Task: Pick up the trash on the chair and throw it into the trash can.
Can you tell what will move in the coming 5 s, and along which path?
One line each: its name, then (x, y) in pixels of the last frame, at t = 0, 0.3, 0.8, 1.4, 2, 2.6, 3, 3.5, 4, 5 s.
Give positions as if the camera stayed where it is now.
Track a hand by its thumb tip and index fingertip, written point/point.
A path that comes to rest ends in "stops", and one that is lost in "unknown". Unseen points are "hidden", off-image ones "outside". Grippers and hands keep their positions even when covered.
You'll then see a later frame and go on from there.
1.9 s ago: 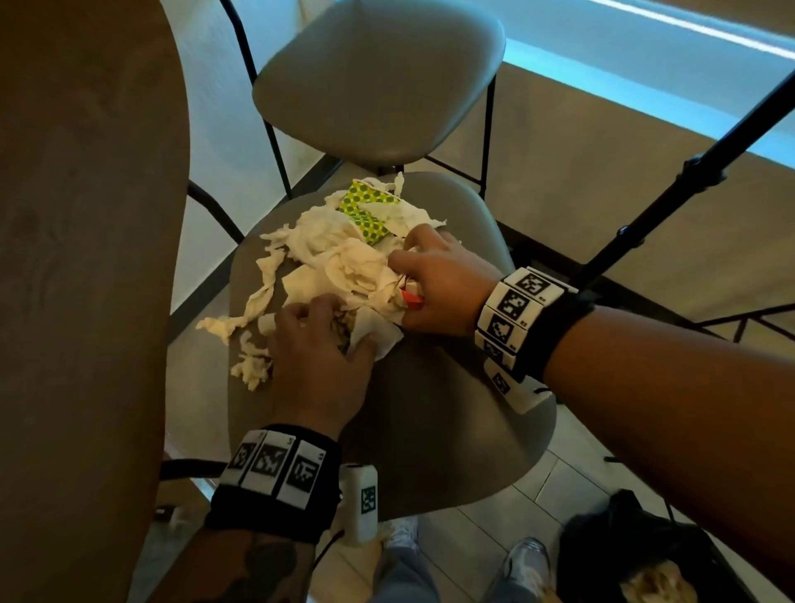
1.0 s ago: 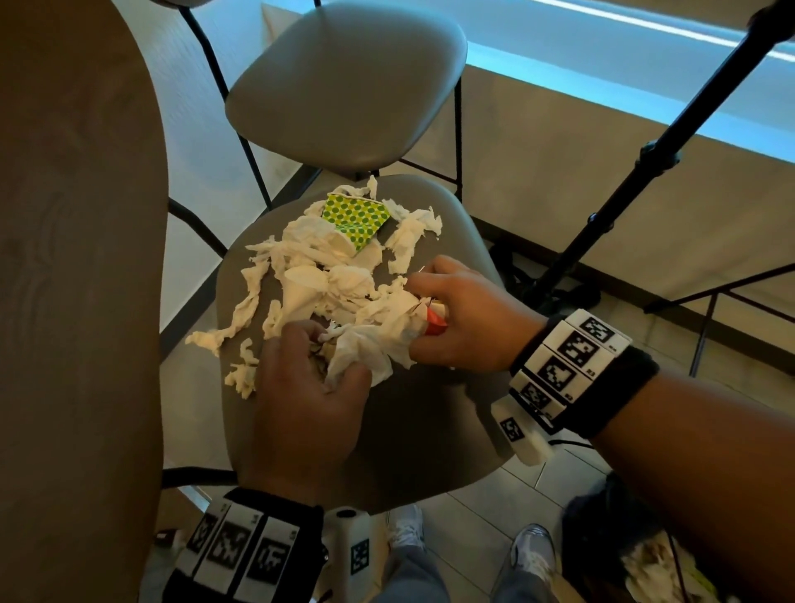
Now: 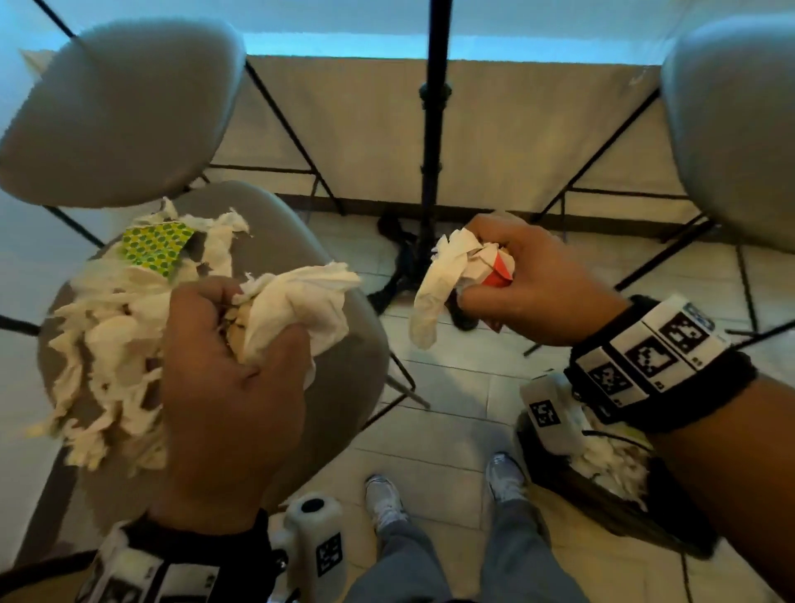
crumpled white napkin with brown paper: (288, 311) (626, 319) (678, 418) (632, 429) hidden hidden hidden hidden hidden hidden
red wrapper with white tissue: (467, 269) (733, 353) (727, 458) (652, 449) hidden hidden hidden hidden hidden hidden
white paper cup: (116, 348) (116, 348) (116, 348) (116, 348) (116, 348) (116, 348) (116, 348) (116, 348) (159, 344) (148, 371)
green patterned wrapper with tissues: (154, 249) (154, 249) (154, 249) (154, 249) (154, 249) (154, 249) (154, 249) (154, 249) (174, 282) (200, 295)
left hand: (293, 319)/(248, 296) (618, 327)/(613, 303) (670, 419)/(664, 399) (649, 450)/(612, 403) (612, 417)/(582, 383) (295, 485)/(258, 436) (176, 391)/(30, 364) (212, 379)/(71, 348) (211, 371)/(130, 358) (165, 378)/(133, 352)
right hand: (446, 294)/(442, 259) (710, 370)/(725, 355) (720, 458)/(725, 462) (664, 438)/(671, 452) (630, 428)/(631, 433) (372, 267)/(372, 252) (173, 334)/(152, 236) (141, 333)/(104, 241) (189, 329)/(151, 292) (198, 300)/(204, 294)

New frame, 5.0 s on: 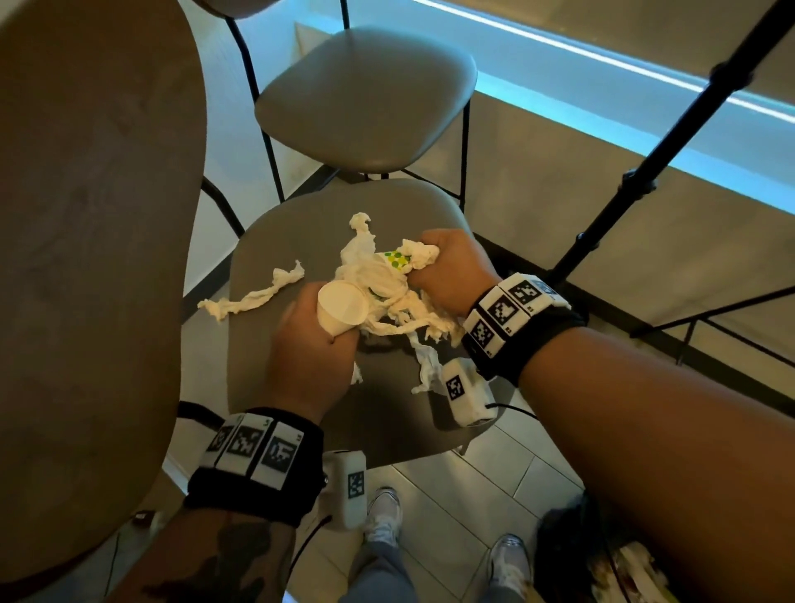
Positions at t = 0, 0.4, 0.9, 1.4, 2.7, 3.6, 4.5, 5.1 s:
white paper cup: (342, 307) (346, 290) (349, 287) (696, 350) outside hidden hidden hidden
green patterned wrapper with tissues: (391, 266) (403, 251) (412, 247) (699, 355) outside stops
short twisted tissue strip: (253, 298) (253, 298) (253, 298) (253, 298) (253, 298) (253, 298) (253, 298) (295, 293)
long twisted tissue strip: (425, 361) (425, 361) (425, 361) (425, 361) (425, 361) (425, 361) (398, 301) (428, 336)
left hand: (352, 319)/(343, 287) (361, 301)/(349, 270) (368, 299)/(353, 265) (699, 378)/(728, 347) outside/(683, 570) (531, 433)/(528, 408) (319, 321)/(299, 286) (299, 305)/(291, 291)
right hand: (400, 270)/(407, 268) (416, 263)/(421, 255) (422, 261)/(430, 255) (714, 373)/(740, 377) outside (555, 375)/(553, 356) (396, 306)/(384, 296) (433, 395)/(403, 361)

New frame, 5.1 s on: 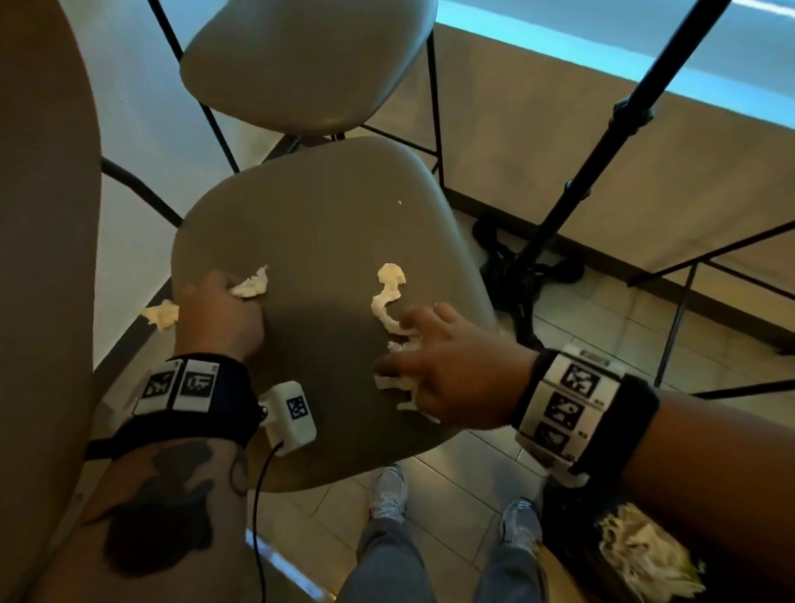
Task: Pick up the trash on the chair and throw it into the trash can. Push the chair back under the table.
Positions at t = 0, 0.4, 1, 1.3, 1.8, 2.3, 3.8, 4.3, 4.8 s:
short twisted tissue strip: (246, 287) (275, 291) (688, 378) (787, 522) (704, 557) hidden hidden hidden hidden
long twisted tissue strip: (394, 326) (420, 322) (794, 465) outside outside hidden hidden hidden hidden
gray chair with wooden backrest: (333, 311) (333, 311) (333, 311) hidden hidden hidden hidden (364, 299) (434, 302)
left hand: (248, 302)/(239, 286) (292, 287)/(284, 283) (698, 385)/(707, 388) (788, 531)/outside (719, 599)/(717, 564) (684, 577)/(686, 512) unknown
right hand: (407, 392)/(370, 356) (430, 338)/(425, 334) (791, 465)/outside outside outside outside unknown

